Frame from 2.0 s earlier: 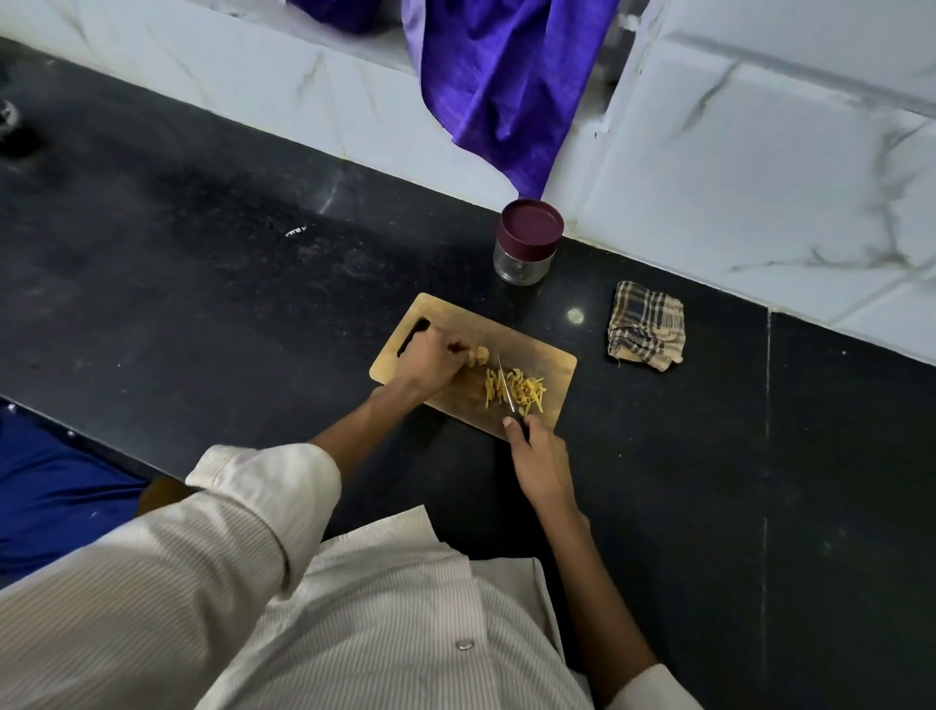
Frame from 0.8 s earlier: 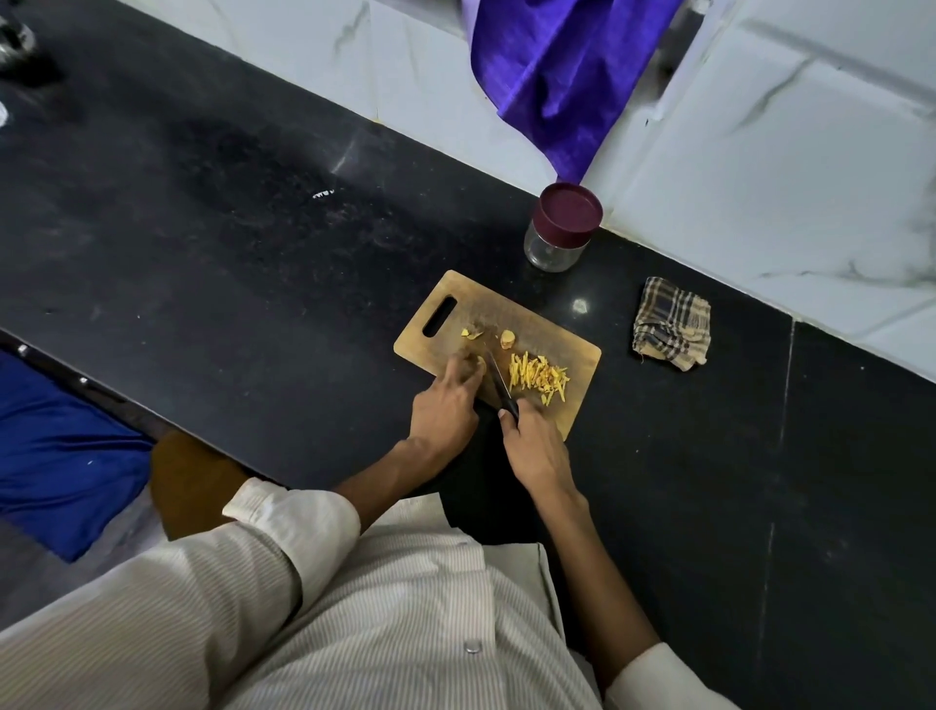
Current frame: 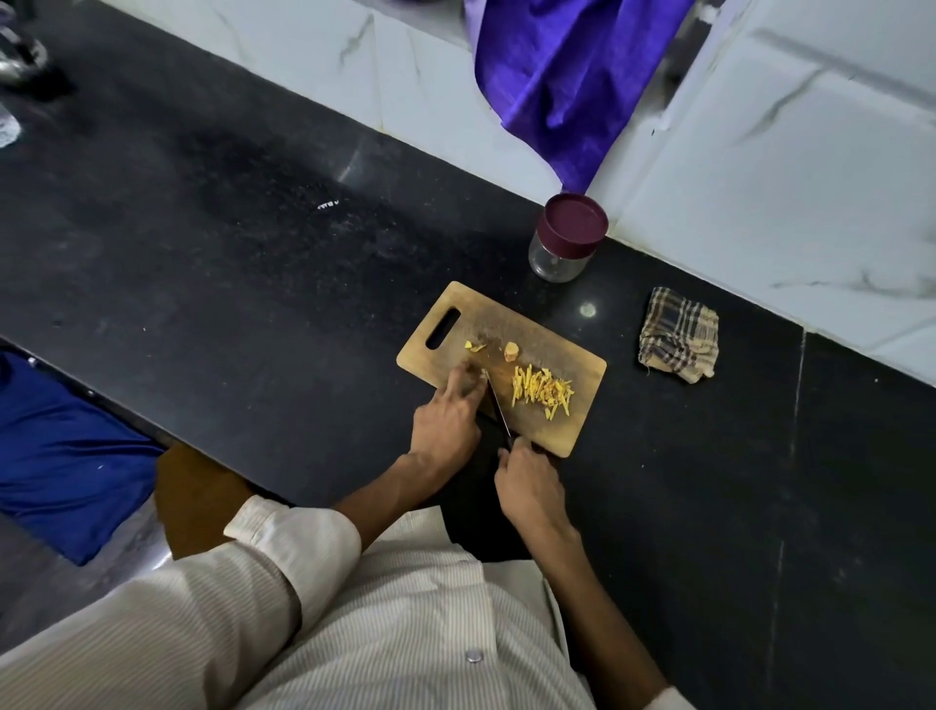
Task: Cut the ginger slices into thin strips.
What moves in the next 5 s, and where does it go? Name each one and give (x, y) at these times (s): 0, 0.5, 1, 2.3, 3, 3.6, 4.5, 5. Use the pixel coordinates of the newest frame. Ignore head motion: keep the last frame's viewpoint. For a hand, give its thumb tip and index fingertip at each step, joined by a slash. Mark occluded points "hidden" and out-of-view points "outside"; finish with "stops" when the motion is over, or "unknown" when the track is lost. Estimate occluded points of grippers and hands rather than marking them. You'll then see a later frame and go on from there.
small black-handled knife: (502, 416) (512, 400) (504, 407) (511, 408) (491, 414) (514, 403) (521, 404) (513, 410)
thin ginger slice: (477, 348) (477, 348) (477, 348) (477, 348) (477, 348) (477, 348) (494, 366) (493, 381)
left hand: (465, 415)/(482, 375) (466, 414)/(482, 373) (464, 414)/(481, 372) (470, 415)/(481, 369) (456, 407)/(470, 371) (470, 369)/(475, 357) (493, 366)/(497, 368) (467, 394)/(478, 374)
right hand: (503, 446)/(511, 450) (510, 420)/(520, 423) (499, 426)/(505, 432) (506, 431)/(514, 434) (487, 434)/(495, 438) (504, 427)/(508, 435) stops

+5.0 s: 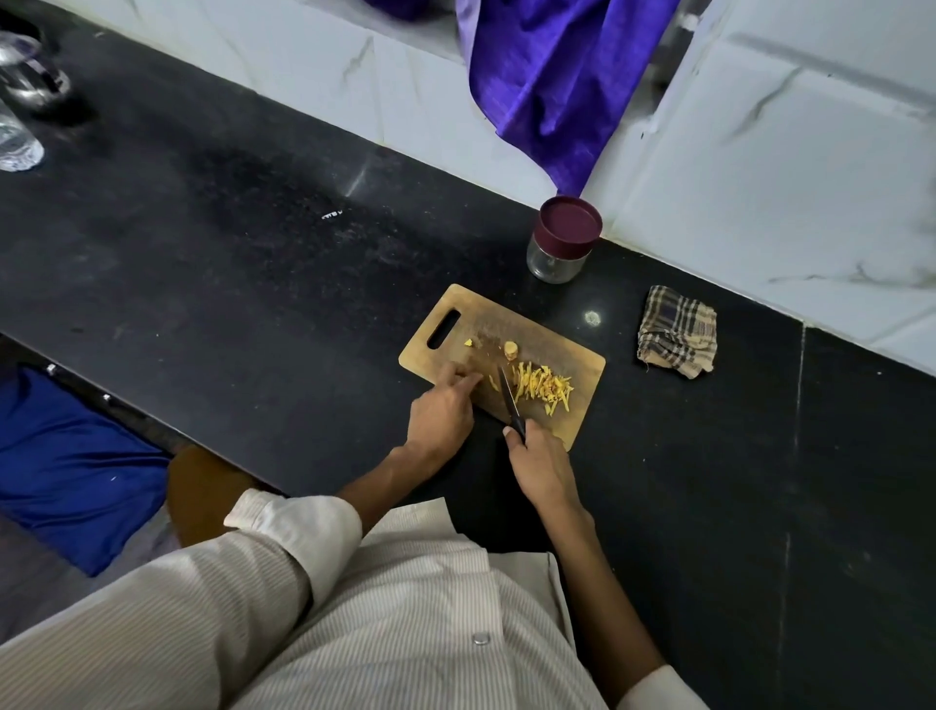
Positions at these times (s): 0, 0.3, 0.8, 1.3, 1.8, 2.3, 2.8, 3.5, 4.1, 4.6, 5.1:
small black-handled knife: (513, 408) (510, 413) (510, 414) (530, 405) (549, 403) (533, 404) (530, 411) (510, 403) (503, 400) (504, 403) (516, 412)
thick round ginger piece: (510, 350) (510, 350) (510, 350) (510, 350) (510, 351) (493, 351) (481, 370) (489, 373) stops
left hand: (467, 393)/(478, 374) (469, 404)/(482, 373) (462, 374)/(473, 363) (483, 354)/(484, 356) (506, 342)/(513, 326) (493, 351)/(491, 347) (481, 384)/(484, 359) (487, 374)/(492, 357) stops
right hand: (509, 424)/(511, 433) (508, 427)/(513, 434) (506, 428)/(513, 436) (524, 422)/(527, 433) (536, 420)/(541, 427) (523, 421)/(525, 431) (523, 429)/(527, 441) (505, 421)/(509, 432) (504, 427)/(515, 426) (506, 432)/(514, 434) (503, 434)/(509, 443)

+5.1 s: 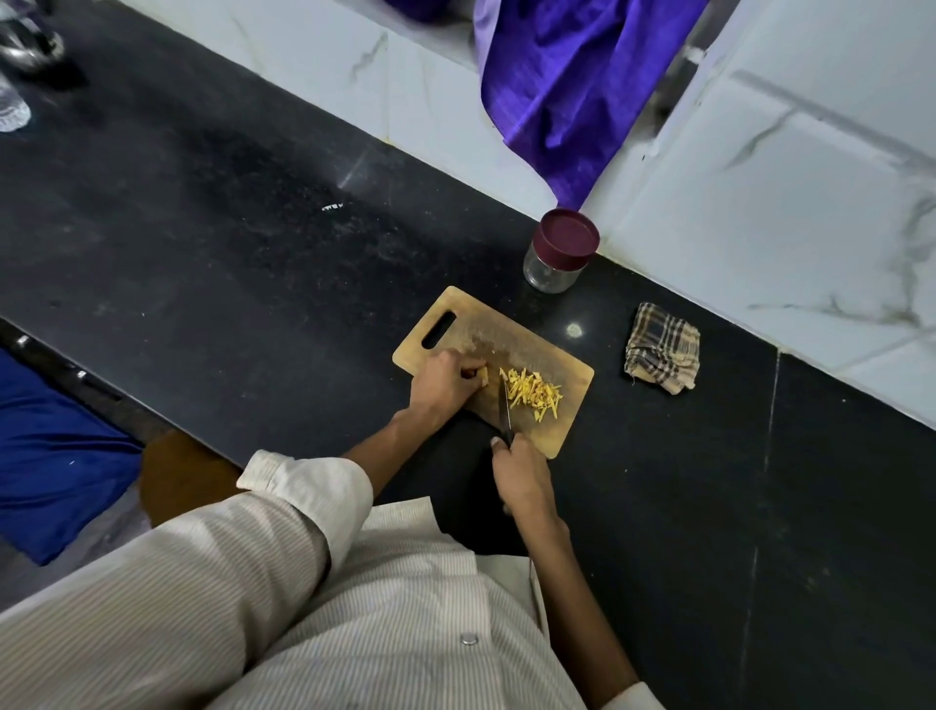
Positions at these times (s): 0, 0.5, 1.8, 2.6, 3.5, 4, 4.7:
small black-handled knife: (506, 414) (494, 403) (517, 401) (494, 405) stops
right hand: (493, 436)/(497, 445) (489, 424)/(492, 432) (504, 422)/(506, 433) (481, 424)/(481, 434) (479, 420)/(481, 429) (481, 425)/(484, 432) (485, 431)/(492, 437)

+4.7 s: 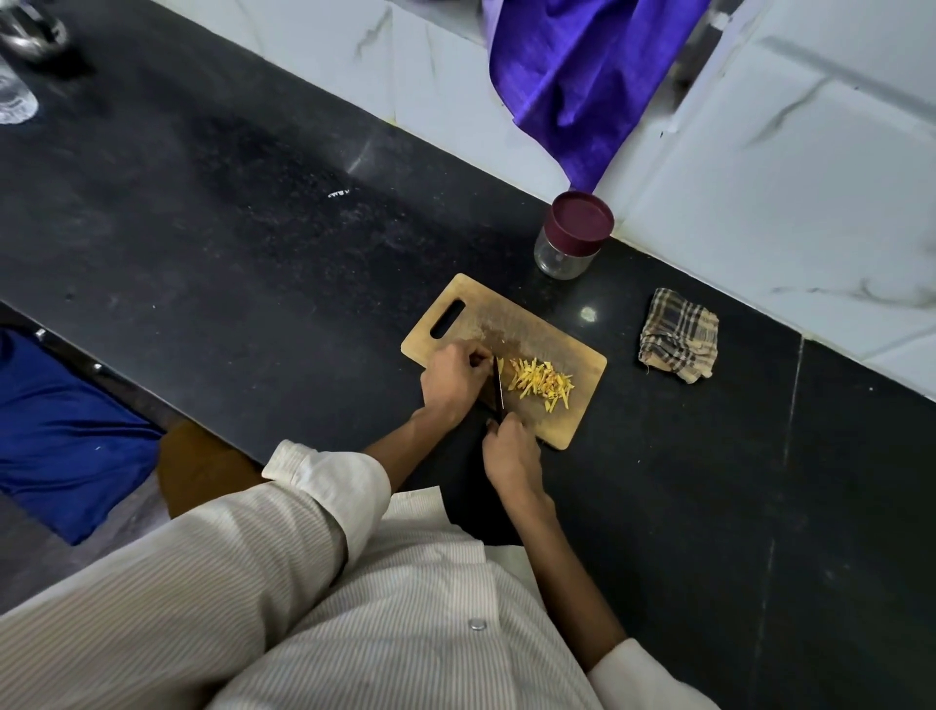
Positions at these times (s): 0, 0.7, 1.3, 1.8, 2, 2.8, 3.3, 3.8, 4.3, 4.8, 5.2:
small black-handled knife: (499, 394) (519, 395) (499, 391) (496, 390) (494, 389) (495, 392) (510, 394) (509, 393) (495, 389) (497, 391) (506, 388)

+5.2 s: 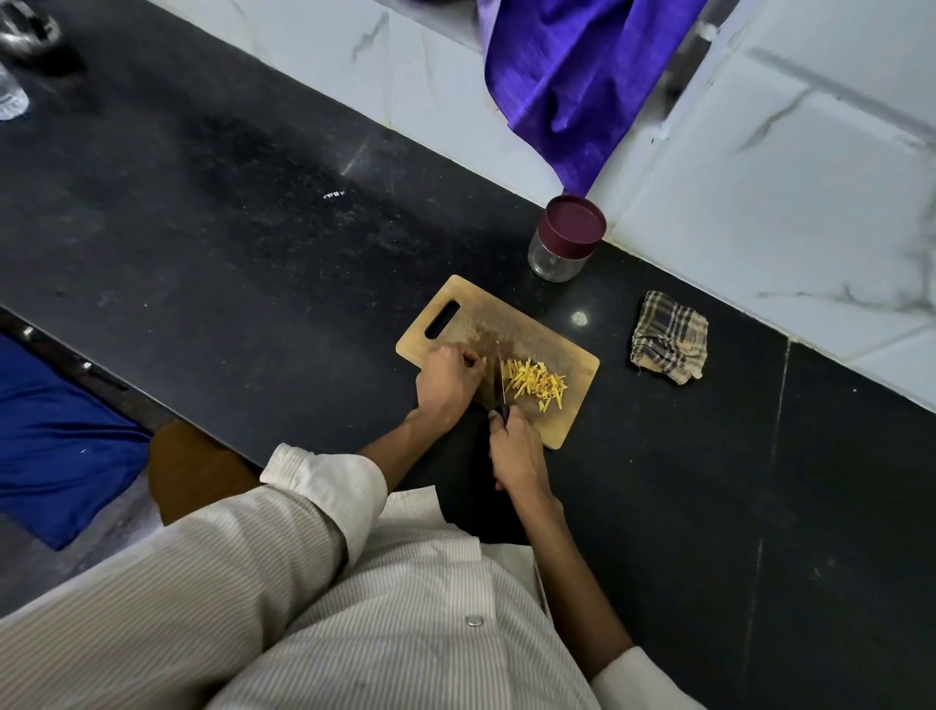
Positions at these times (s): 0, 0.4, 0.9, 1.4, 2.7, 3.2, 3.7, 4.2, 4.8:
small black-handled knife: (500, 389) (492, 392) (489, 391) (491, 394) (490, 393) (491, 392) (491, 414) (512, 400) (491, 392)
right hand: (491, 410)/(491, 420) (479, 411)/(481, 423) (479, 412)/(482, 422) (485, 418)/(489, 426) (480, 411)/(479, 426) (490, 415)/(486, 439) (485, 440)/(488, 453) (503, 421)/(502, 430) (482, 408)/(482, 423)

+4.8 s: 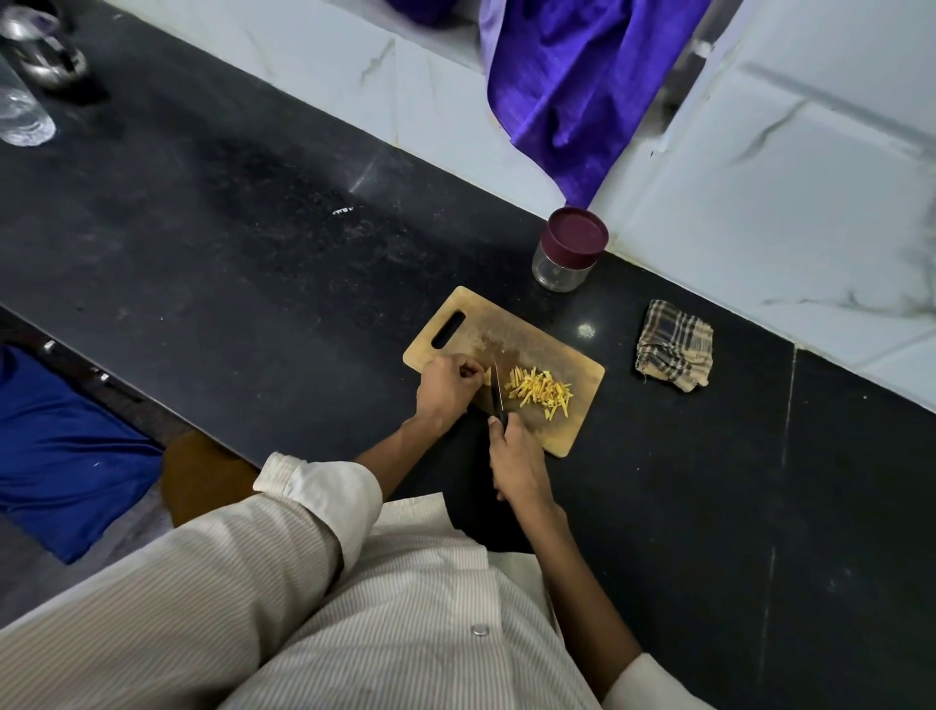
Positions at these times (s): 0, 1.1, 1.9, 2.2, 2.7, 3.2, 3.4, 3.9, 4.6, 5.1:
right hand: (489, 415)/(489, 431) (482, 426)/(489, 431) (503, 427)/(506, 438) (499, 423)/(501, 436) (482, 418)/(484, 436) (482, 424)/(490, 430) (485, 434)/(495, 438) (493, 427)/(495, 442) (484, 422)/(486, 437) (482, 418)/(483, 434)

